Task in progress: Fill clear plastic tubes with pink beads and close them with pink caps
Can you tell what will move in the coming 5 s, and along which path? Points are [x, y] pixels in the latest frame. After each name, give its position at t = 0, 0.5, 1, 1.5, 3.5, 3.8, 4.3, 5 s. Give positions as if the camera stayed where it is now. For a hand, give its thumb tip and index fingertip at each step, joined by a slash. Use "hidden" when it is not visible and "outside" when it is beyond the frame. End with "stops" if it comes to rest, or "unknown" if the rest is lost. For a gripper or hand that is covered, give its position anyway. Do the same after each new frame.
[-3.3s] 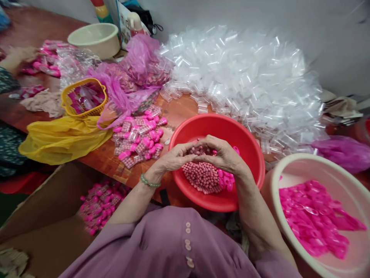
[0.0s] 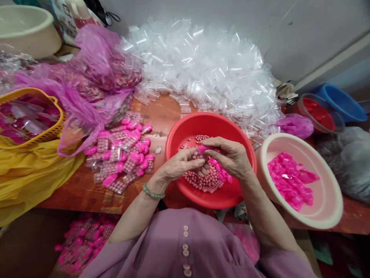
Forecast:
clear plastic tube: [198, 156] [199, 159] [199, 156] [198, 155] [195, 156] [192, 163] hidden hidden
pink cap: [203, 150] [204, 153] [207, 144] [202, 146] [198, 148] [191, 155] hidden hidden
left hand: [209, 161]/[208, 164] [211, 165]/[209, 166] [210, 162]/[208, 160] [212, 161]/[209, 159] [195, 136]/[205, 150] [186, 139]/[193, 160] [128, 150]/[125, 144] [128, 152]/[124, 143]
right hand: [205, 151]/[201, 145] [207, 157]/[201, 155] [209, 146]/[209, 139] [203, 148]/[203, 143] [189, 163]/[191, 138] [183, 170]/[182, 144] [179, 134]/[177, 132] [142, 105]/[140, 99]

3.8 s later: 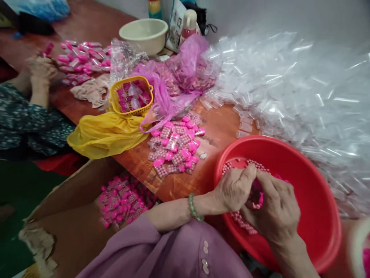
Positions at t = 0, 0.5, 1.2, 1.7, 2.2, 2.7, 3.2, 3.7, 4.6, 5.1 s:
red plastic basin: [277, 207] [277, 207] [277, 207] [277, 207] [263, 187] [267, 187] [269, 197] stops
clear plastic tube: hidden hidden hidden [259, 147] [235, 163] [233, 196] [249, 203] [250, 198] [250, 191] [252, 191]
left hand: [254, 164]/[253, 189] [183, 145]/[182, 139] [184, 148]/[186, 139] [220, 170]/[218, 149] [223, 167]/[225, 153] [224, 168]/[225, 153] [247, 208]/[255, 199] [265, 215]/[265, 209] [261, 204]/[260, 199] [264, 208]/[262, 194]
right hand: [234, 192]/[257, 170] [240, 153]/[236, 149] [204, 109]/[204, 103] [245, 147]/[253, 144] [228, 164]/[232, 164] [224, 200]/[234, 203] [241, 194]/[241, 195] [255, 198]/[247, 194] [262, 193]/[257, 192] [270, 190]/[269, 192]

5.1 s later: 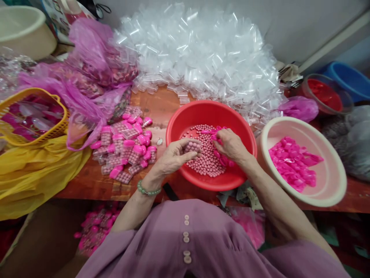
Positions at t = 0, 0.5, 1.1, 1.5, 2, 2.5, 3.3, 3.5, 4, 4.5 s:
clear plastic tube: [193, 148] [198, 147] [203, 150] [201, 150] [202, 149] [201, 150] [200, 149] [199, 149] [196, 146] [172, 154]
pink cap: [215, 137] [210, 148] [220, 145] [210, 141] [210, 140] [205, 142] [203, 142] [202, 142] [198, 138] [173, 145]
left hand: [202, 155]/[201, 146] [206, 153]/[204, 145] [210, 156]/[211, 149] [211, 155]/[212, 151] [210, 152]/[212, 150] [208, 153]/[214, 148] [211, 148]/[205, 154] [212, 147]/[205, 153] [206, 145]/[203, 148] [176, 149]/[181, 151]
right hand: [215, 140]/[216, 142] [218, 141]/[222, 143] [219, 147]/[216, 141] [210, 144]/[210, 136] [212, 143]/[211, 136] [209, 144]/[208, 140] [195, 159]/[199, 134] [194, 159]/[196, 135] [192, 155]/[195, 129] [185, 161]/[178, 133]

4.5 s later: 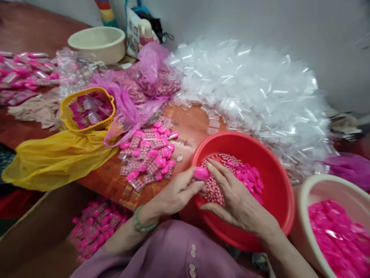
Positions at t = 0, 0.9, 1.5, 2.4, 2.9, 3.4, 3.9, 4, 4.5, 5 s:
red plastic basin: [243, 191] [243, 191] [236, 184] stops
clear plastic tube: hidden [212, 123] [210, 144] [206, 189] [210, 193] [233, 189] [233, 193] [234, 190] [231, 184] [228, 186]
left hand: [204, 181]/[206, 182] [163, 157]/[157, 140] [202, 176]/[196, 157] [205, 184]/[197, 161] unknown
right hand: [207, 195]/[209, 163] [206, 115]/[208, 116] [240, 157]/[239, 156] [205, 193]/[204, 194] [214, 199]/[206, 187] [239, 200]/[231, 181] [241, 201]/[240, 192] [239, 199]/[240, 192] [240, 196]/[245, 185] [230, 196]/[243, 195]

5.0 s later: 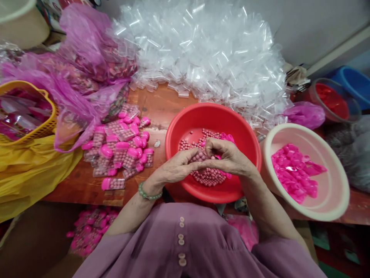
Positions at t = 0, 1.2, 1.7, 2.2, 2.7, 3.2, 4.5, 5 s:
clear plastic tube: [199, 156] [196, 143] [196, 148] [199, 151] [199, 153] [201, 151] [198, 151] [197, 152]
pink cap: hidden hidden [212, 138] [209, 146] [211, 143] [220, 142] [201, 143] [200, 144]
left hand: [207, 163]/[205, 163] [206, 149]/[204, 146] [208, 151]/[204, 148] [210, 158]/[206, 155] [211, 159]/[208, 159] [212, 155]/[207, 155] [212, 153]/[206, 154] [197, 136]/[210, 147]
right hand: [200, 164]/[212, 159] [203, 143]/[202, 144] [223, 138]/[225, 132] [209, 151]/[204, 141] [213, 145]/[211, 135] [223, 144]/[218, 136] [198, 158]/[198, 134] [194, 158]/[195, 134]

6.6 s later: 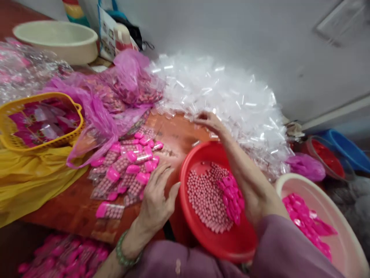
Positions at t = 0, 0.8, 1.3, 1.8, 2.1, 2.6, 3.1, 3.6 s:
red plastic basin: [225, 201] [227, 195] [224, 192] [222, 190] stops
clear plastic tube: [194, 118] [206, 168] [204, 203] [210, 207] [215, 210] [215, 205] [214, 199] [217, 202]
pink cap: hidden hidden hidden hidden hidden hidden [223, 185] [237, 187]
left hand: [176, 183]/[175, 170] [192, 197]/[185, 171] unknown
right hand: [192, 122]/[194, 121] [204, 168]/[208, 170] [196, 212]/[205, 213] unknown

